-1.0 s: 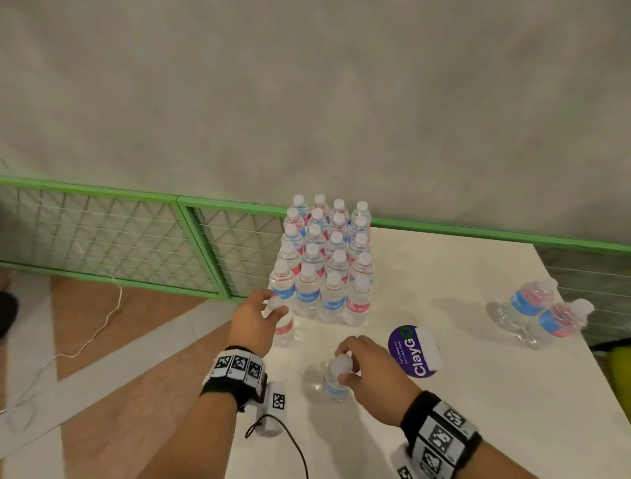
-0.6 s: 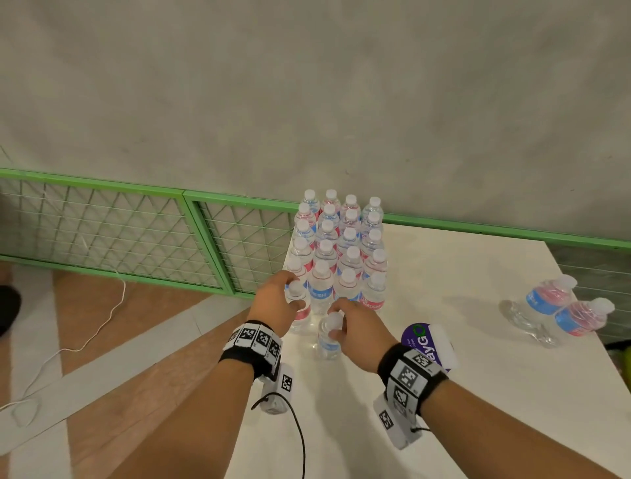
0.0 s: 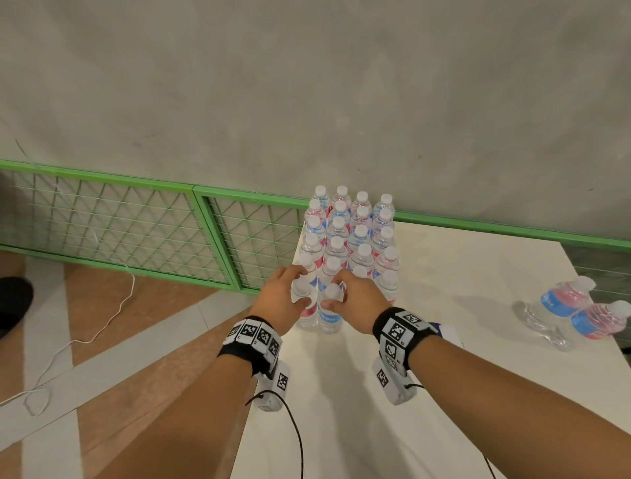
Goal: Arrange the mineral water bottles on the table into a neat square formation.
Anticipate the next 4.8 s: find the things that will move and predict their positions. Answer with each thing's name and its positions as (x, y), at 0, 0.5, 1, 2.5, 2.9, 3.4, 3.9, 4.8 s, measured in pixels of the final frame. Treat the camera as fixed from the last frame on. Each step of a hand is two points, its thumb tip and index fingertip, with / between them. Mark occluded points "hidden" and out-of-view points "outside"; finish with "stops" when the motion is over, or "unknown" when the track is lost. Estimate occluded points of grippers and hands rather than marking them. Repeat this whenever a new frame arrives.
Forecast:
clear water bottle with pink and blue label: (560, 302) (560, 302) (560, 302) (560, 302) (565, 315) (512, 359) (389, 341) (371, 330)
clear water bottle with pink and blue label: (595, 323) (595, 323) (595, 323) (595, 323) (596, 335) (572, 392) (424, 366) (401, 344)
left hand: (306, 303)/(308, 274) (301, 299)/(305, 279) (302, 297)/(304, 279) (567, 313)/(596, 269) (575, 306)/(597, 300) (544, 343)/(530, 326) (407, 334)/(395, 318) (379, 321)/(382, 307)
right hand: (325, 302)/(333, 285) (330, 306)/(320, 289) (337, 307)/(319, 287) outside/(629, 292) outside/(620, 319) (599, 385)/(590, 365) (439, 370)/(432, 351) (416, 341)/(402, 319)

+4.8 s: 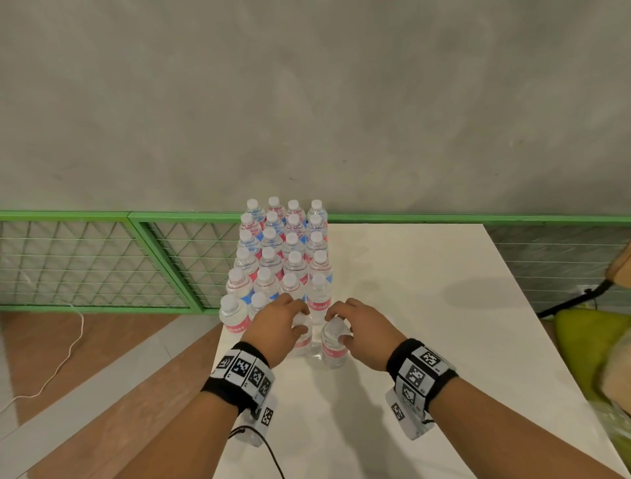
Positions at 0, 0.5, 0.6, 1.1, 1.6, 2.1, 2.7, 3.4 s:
clear water bottle with pink and blue label: (302, 335) (296, 332) (293, 325) stops
clear water bottle with pink and blue label: (334, 343) (335, 342) (333, 342) (320, 328) (323, 320) stops
left hand: (306, 325)/(310, 310) (288, 316)/(304, 304) (287, 312)/(301, 298) (278, 315)/(294, 291) (211, 327)/(257, 289) (260, 341)/(294, 304) (261, 342)/(293, 302) (264, 344)/(289, 298)
right hand: (342, 338)/(327, 319) (351, 339)/(325, 329) (344, 341)/(324, 325) (307, 329)/(318, 303) (319, 324)/(320, 303) (334, 319)/(312, 302) (322, 326)/(314, 297) (326, 323)/(313, 297)

